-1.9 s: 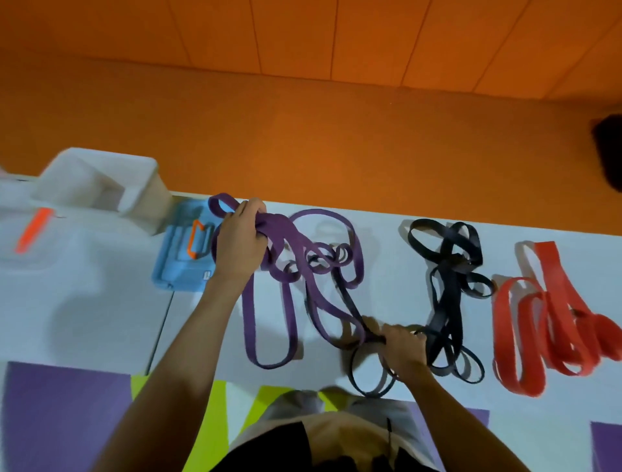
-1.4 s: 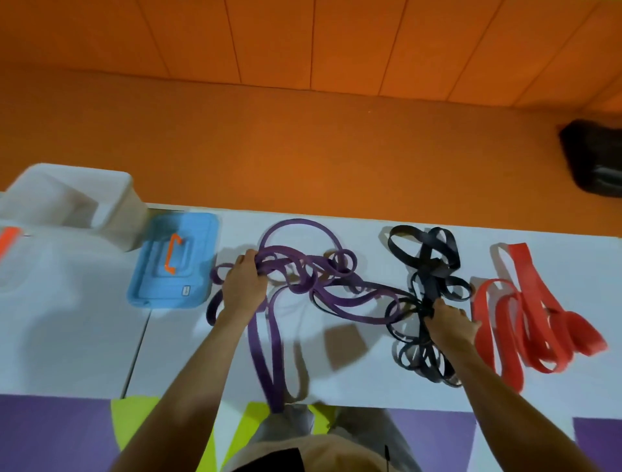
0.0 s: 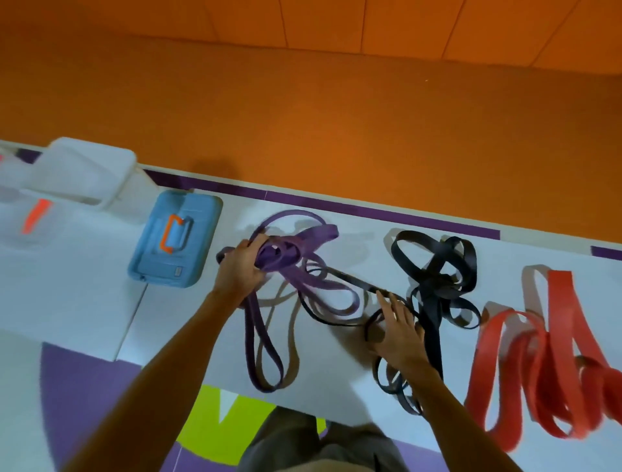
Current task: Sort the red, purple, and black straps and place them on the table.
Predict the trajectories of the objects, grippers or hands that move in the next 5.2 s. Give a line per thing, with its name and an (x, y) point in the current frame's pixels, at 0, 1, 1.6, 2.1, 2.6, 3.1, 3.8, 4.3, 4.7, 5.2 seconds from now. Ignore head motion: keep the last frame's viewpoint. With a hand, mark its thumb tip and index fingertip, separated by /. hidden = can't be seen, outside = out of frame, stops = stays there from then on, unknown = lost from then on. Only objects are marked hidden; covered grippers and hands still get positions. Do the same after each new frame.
purple strap bundle: (284, 263) (230, 302) (246, 273) (235, 288) (250, 295) (237, 301) (129, 321) outside outside outside
black strap bundle: (430, 304) (427, 289) stops
left hand: (271, 264)/(267, 239) (215, 308)/(207, 296) (247, 280)/(228, 245) (238, 319)/(196, 285) (245, 369)/(225, 348) (222, 359)/(219, 347) (100, 359)/(75, 349) outside outside outside
right hand: (362, 341)/(382, 291) (298, 296)/(292, 265) (237, 276)/(243, 241) (270, 299)/(253, 252) (283, 290)/(256, 256) (271, 284)/(260, 271) (148, 310)/(136, 305) outside outside outside

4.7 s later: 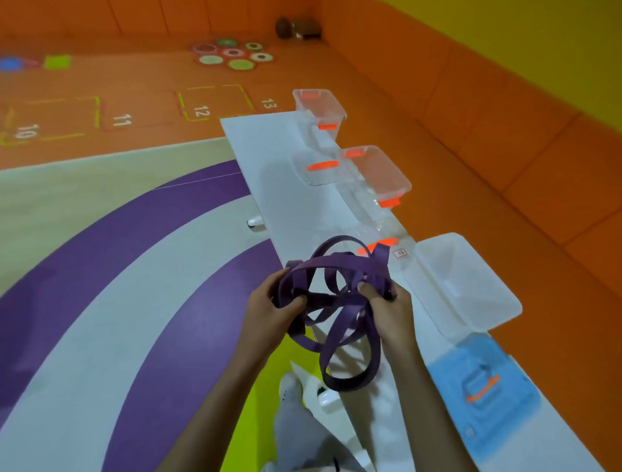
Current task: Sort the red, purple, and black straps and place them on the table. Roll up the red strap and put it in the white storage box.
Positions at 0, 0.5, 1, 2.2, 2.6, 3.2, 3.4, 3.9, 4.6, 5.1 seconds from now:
purple strap bundle: (338, 294) (339, 194) (326, 165) (307, 200) stops
left hand: (301, 299)/(301, 271) (313, 184)/(316, 166) (305, 153)/(312, 136) (299, 190)/(296, 174) (299, 189)/(304, 176) (321, 250)/(337, 246) (342, 326)/(366, 325) outside outside outside
right hand: (360, 286)/(360, 287) (349, 198)/(350, 201) (334, 161)/(334, 170) (310, 207)/(321, 205) (306, 218)/(319, 218) (331, 288)/(345, 288) (340, 373)/(360, 374) outside outside outside

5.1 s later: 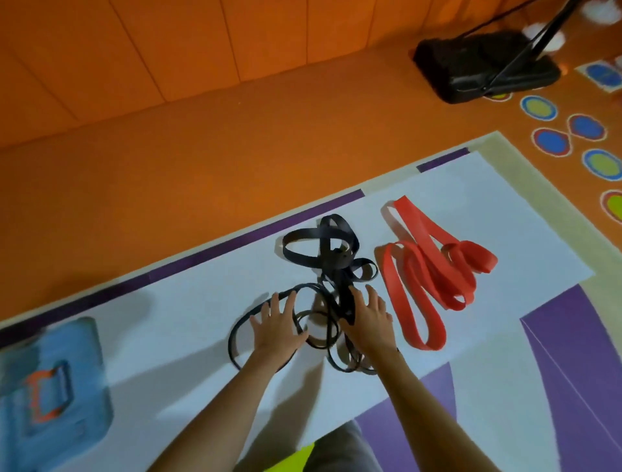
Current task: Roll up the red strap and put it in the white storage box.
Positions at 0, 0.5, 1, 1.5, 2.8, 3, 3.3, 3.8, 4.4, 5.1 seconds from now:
black strap bundle: (328, 292) (333, 300) (336, 303) (307, 311) outside outside hidden hidden outside outside
left hand: (310, 331)/(291, 291) (307, 311)/(287, 307) (303, 316)/(292, 314) (280, 327)/(273, 325) unknown
right hand: (339, 317)/(354, 286) (332, 287)/(340, 247) (341, 278)/(346, 268) (304, 314)/(304, 300) outside unknown

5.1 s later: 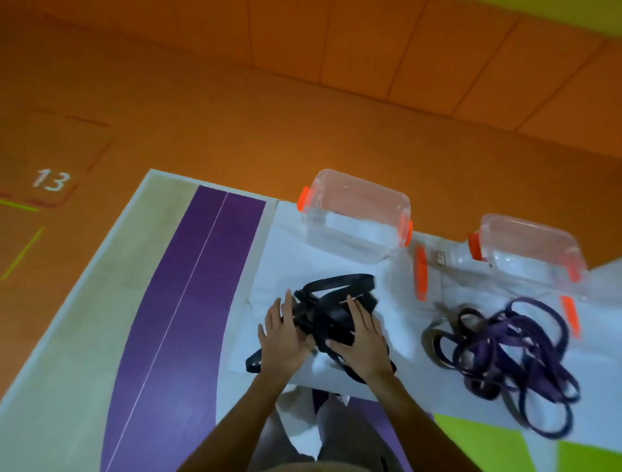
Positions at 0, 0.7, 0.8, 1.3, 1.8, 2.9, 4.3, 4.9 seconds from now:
black strap bundle: (326, 316) (313, 324) stops
left hand: (316, 332)/(288, 294) (403, 366)/(397, 339) (458, 390)/(441, 357) outside outside outside outside outside
right hand: (326, 340)/(350, 298) (426, 376)/(435, 355) (472, 401)/(481, 380) outside outside outside outside outside

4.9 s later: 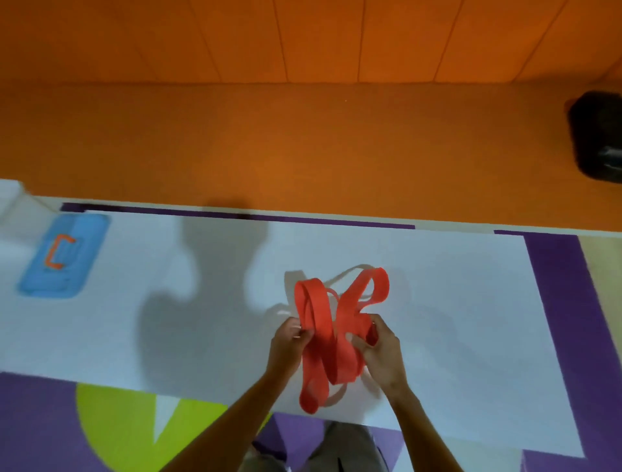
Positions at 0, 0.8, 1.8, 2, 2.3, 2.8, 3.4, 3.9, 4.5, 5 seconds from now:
red strap: (335, 336) outside outside outside outside outside outside outside outside outside
left hand: (315, 328)/(310, 337) outside outside outside outside outside outside outside outside outside
right hand: (349, 339)/(356, 327) outside outside outside outside outside outside outside outside outside

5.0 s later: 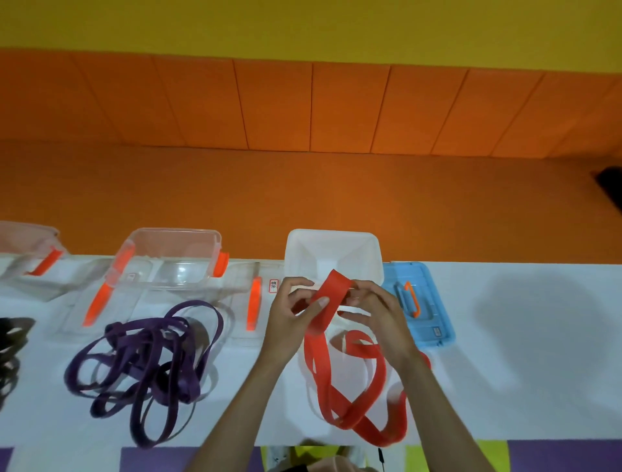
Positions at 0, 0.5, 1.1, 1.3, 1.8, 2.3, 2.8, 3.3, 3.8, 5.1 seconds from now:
red strap: (342, 362) (351, 364) (350, 360) (350, 359) (348, 357) (354, 354) (346, 344) (349, 345) (353, 348) (334, 332)
left hand: (328, 297)/(314, 287) (349, 296)/(337, 274) (347, 295)/(336, 283) (342, 289)/(335, 274) (345, 283)/(338, 262) (349, 276)/(353, 252) (337, 264)/(335, 249) (352, 270)/(349, 244) (348, 276)/(345, 258) (336, 273)/(332, 249)
right hand: (356, 289)/(346, 282) (358, 276)/(360, 264) (348, 277)/(349, 267) (350, 272)/(355, 264) (349, 281)/(339, 276) (355, 263)/(350, 253) (351, 268)/(339, 255) (357, 263)/(358, 248) (354, 266)/(355, 246) (343, 268)/(344, 250)

